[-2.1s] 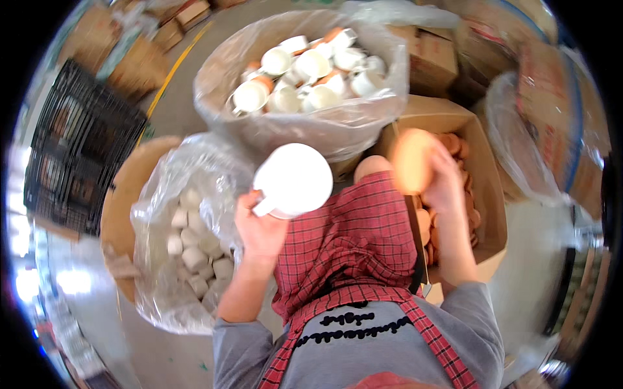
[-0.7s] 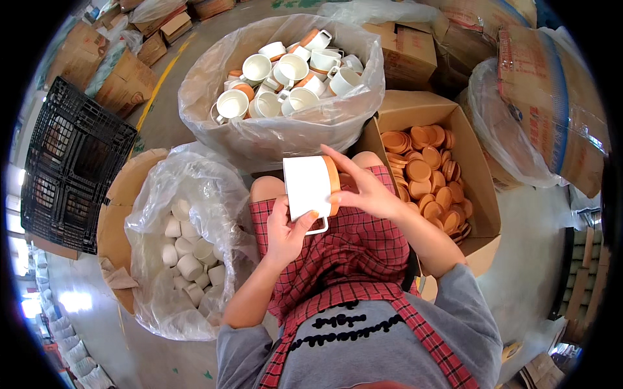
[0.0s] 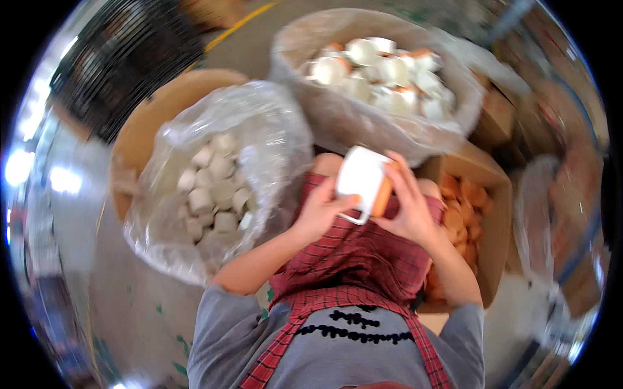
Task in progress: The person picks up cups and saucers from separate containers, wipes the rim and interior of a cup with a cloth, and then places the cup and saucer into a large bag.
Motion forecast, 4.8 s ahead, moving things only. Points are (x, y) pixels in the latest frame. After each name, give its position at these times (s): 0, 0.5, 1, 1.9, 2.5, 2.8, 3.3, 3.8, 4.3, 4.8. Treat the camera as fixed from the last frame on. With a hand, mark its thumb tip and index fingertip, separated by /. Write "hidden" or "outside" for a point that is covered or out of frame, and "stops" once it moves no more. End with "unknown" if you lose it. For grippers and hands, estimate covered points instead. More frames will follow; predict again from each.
white cup: (360, 181) (377, 62) hidden hidden hidden hidden hidden hidden hidden hidden
orange saucer: (383, 191) (394, 71) hidden hidden hidden hidden hidden hidden hidden hidden
white cup: hidden hidden hidden (352, 176) (358, 188) (361, 193) (353, 187) (361, 183) (377, 174) (345, 129)
orange saucer: hidden hidden hidden (452, 218) (390, 199) (389, 205) (378, 200) (383, 193) (396, 189) (370, 137)
left hand: (356, 196)/(356, 179) (245, 145)/(240, 136) (190, 185)/(180, 174) (338, 154)/(350, 149) (372, 195)/(377, 173) (374, 189)/(381, 176) (365, 184)/(369, 173) (364, 186)/(369, 178) (358, 184)/(358, 178) (309, 140)/(310, 130)
right hand: (377, 213)/(387, 164) (440, 108)/(454, 68) (477, 264)/(484, 265) (453, 223)/(468, 206) (395, 232)/(424, 173) (392, 236)/(417, 185) (384, 230)/(399, 183) (379, 227)/(401, 171) (371, 210)/(386, 159) (352, 151)/(326, 116)

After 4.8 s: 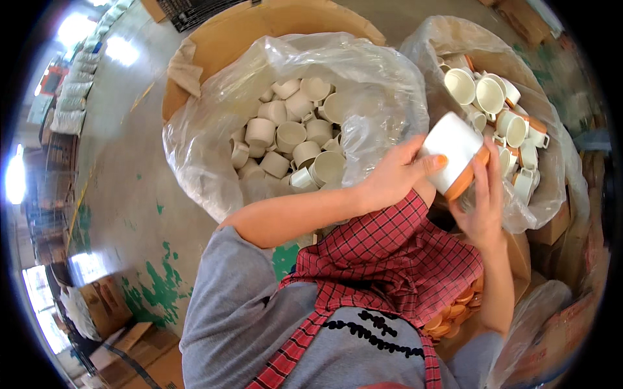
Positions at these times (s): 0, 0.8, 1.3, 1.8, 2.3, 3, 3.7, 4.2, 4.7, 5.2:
white cup: (450, 151) (486, 112) stops
orange saucer: (468, 174) (495, 127) stops
white cup: hidden (250, 142) (278, 82) (425, 211) (413, 200) (406, 203) (414, 210) (424, 210) (494, 174) (531, 155)
orange saucer: hidden hidden (439, 306) (485, 279) (471, 258) (458, 255) (461, 255) (463, 244) (511, 207) hidden
left hand: (442, 161)/(439, 144) (261, 150)/(260, 135) (294, 101)/(292, 85) (467, 225)/(474, 224) (455, 255)/(461, 229) (451, 234)/(454, 220) (444, 247)/(449, 225) (441, 243)/(445, 229) (439, 220)/(442, 181) (275, 308)/(280, 302)
right hand: (462, 190)/(477, 155) (425, 297)/(425, 297) (433, 302)/(433, 304) (498, 294)/(500, 278) (466, 281)/(489, 238) (430, 276)/(481, 243) (451, 270)/(480, 229) (441, 264)/(477, 218) (486, 211)/(537, 183) (398, 366)/(396, 362)

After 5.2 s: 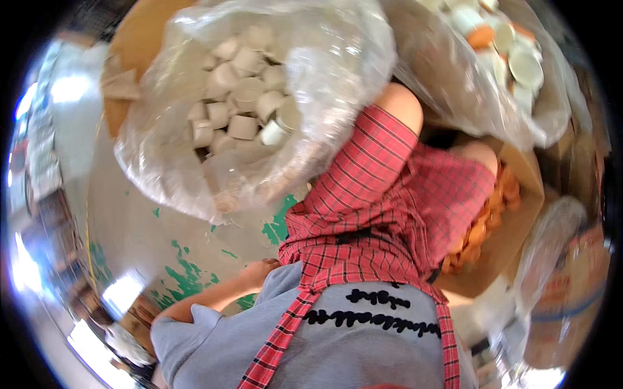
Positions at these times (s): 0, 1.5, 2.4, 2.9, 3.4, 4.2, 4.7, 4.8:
white cup: hidden hidden hidden hidden (223, 108) (423, 87) (444, 122) (440, 120)
orange saucer: hidden hidden hidden hidden hidden (517, 142) (520, 186) (517, 182)
left hand: (283, 277)/(287, 268) (263, 295)/(269, 282) (278, 272)/(284, 267) (196, 121)/(192, 119) (220, 111)/(217, 108) (464, 100)/(467, 69) (491, 157)/(500, 129) (489, 159)/(498, 133)
right hand: (422, 309)/(419, 305) (375, 337)/(375, 329) (408, 301)/(405, 293) (446, 246)/(450, 242) (464, 243)/(468, 241) (492, 200)/(531, 144) (522, 210)/(542, 143) (520, 206)/(540, 143)

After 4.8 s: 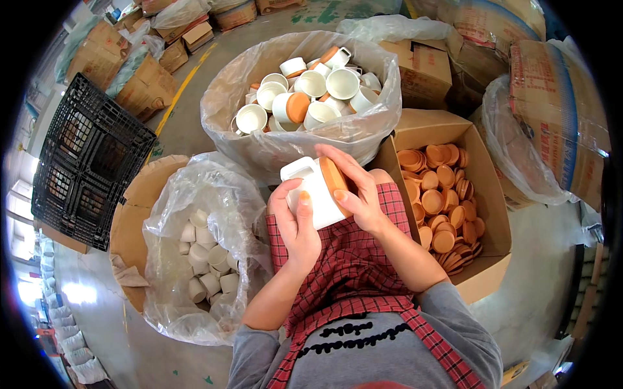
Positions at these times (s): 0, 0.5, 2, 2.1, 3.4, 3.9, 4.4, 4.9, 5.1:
white cup: (314, 194) (311, 198) (318, 191) (320, 192) (315, 79) stops
orange saucer: (335, 185) (344, 195) (337, 188) (339, 189) hidden hidden hidden hidden hidden
white cup: hidden hidden hidden hidden hidden (216, 205) (207, 226) (198, 248) (228, 211)
left hand: (303, 197)/(297, 181) (308, 192)/(306, 177) (312, 191)/(317, 184) (313, 193)/(318, 185) (287, 263)/(270, 243) (240, 234)/(239, 227) (226, 203)/(225, 199) (189, 256)/(187, 255) (199, 227)/(201, 222)
right hand: (340, 194)/(329, 149) (341, 215)/(344, 156) (339, 213)/(340, 158) (341, 211)/(340, 160) (243, 264)/(225, 259) (230, 173)/(221, 167) (448, 169)/(442, 168) (402, 204)/(400, 189) (405, 212)/(404, 196)

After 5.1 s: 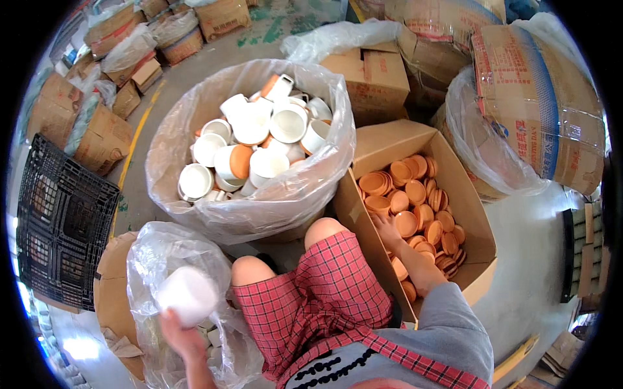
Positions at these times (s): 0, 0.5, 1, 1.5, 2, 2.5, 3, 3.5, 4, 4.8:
white cup: (188, 296) (265, 278) (261, 292) (264, 280) (260, 277) (261, 273) (261, 272) (271, 269) (259, 269) (264, 260)
orange saucer: hidden (311, 252) (299, 267) (298, 258) (294, 261) (289, 262) (289, 259) (303, 257) (284, 262) (287, 257)
left hand: (167, 313)/(168, 305) (275, 286)/(260, 251) (276, 298)/(259, 270) (274, 290)/(257, 262) (267, 286)/(257, 258) (265, 283)/(260, 262) (261, 288)/(262, 266) (296, 304)/(286, 286) (242, 270)/(252, 256) (246, 274)/(258, 263)
right hand: (373, 234)/(369, 219) (312, 297)/(291, 241) (303, 312)/(273, 274) (302, 301)/(277, 251) (291, 304)/(264, 271) (295, 311)/(263, 260) (292, 305)/(264, 259) (297, 287)/(272, 239) (290, 305)/(260, 267) (288, 302)/(267, 239)

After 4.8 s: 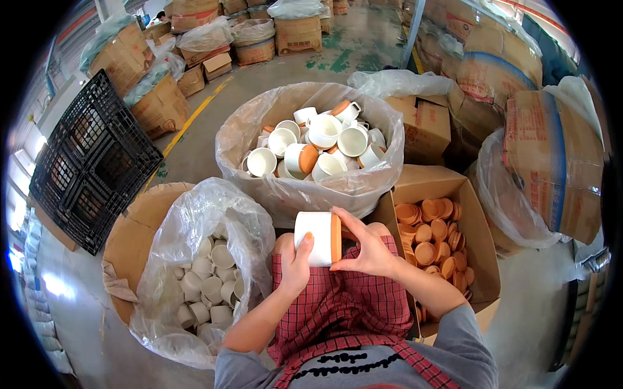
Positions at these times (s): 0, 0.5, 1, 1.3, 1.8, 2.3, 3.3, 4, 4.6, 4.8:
white cup: (313, 238) (312, 136) (354, 156) stops
orange saucer: (336, 239) (330, 136) (340, 167) (340, 167) (340, 167) (340, 167) hidden hidden hidden hidden
white cup: hidden hidden hidden hidden (218, 253) (220, 253) (315, 261) (322, 264) stops
orange saucer: hidden hidden hidden hidden (438, 245) (411, 232) (340, 261) stops
left hand: (306, 235)/(315, 232) (267, 236)/(262, 219) (240, 276)/(238, 267) (253, 272)/(252, 263) (232, 259)/(228, 250) (234, 263)/(233, 257) (305, 273)/(306, 264) (315, 278)/(313, 273) (316, 273)/(316, 273) (316, 267)/(316, 266)
right hand: (335, 269)/(337, 208) (345, 167)/(348, 123) (422, 288)/(429, 282) (412, 294)/(422, 287) (431, 246)/(450, 236) (421, 233)/(422, 214) (336, 289)/(337, 230) (338, 294)/(340, 237) (339, 286)/(343, 237) (339, 281)/(345, 234)

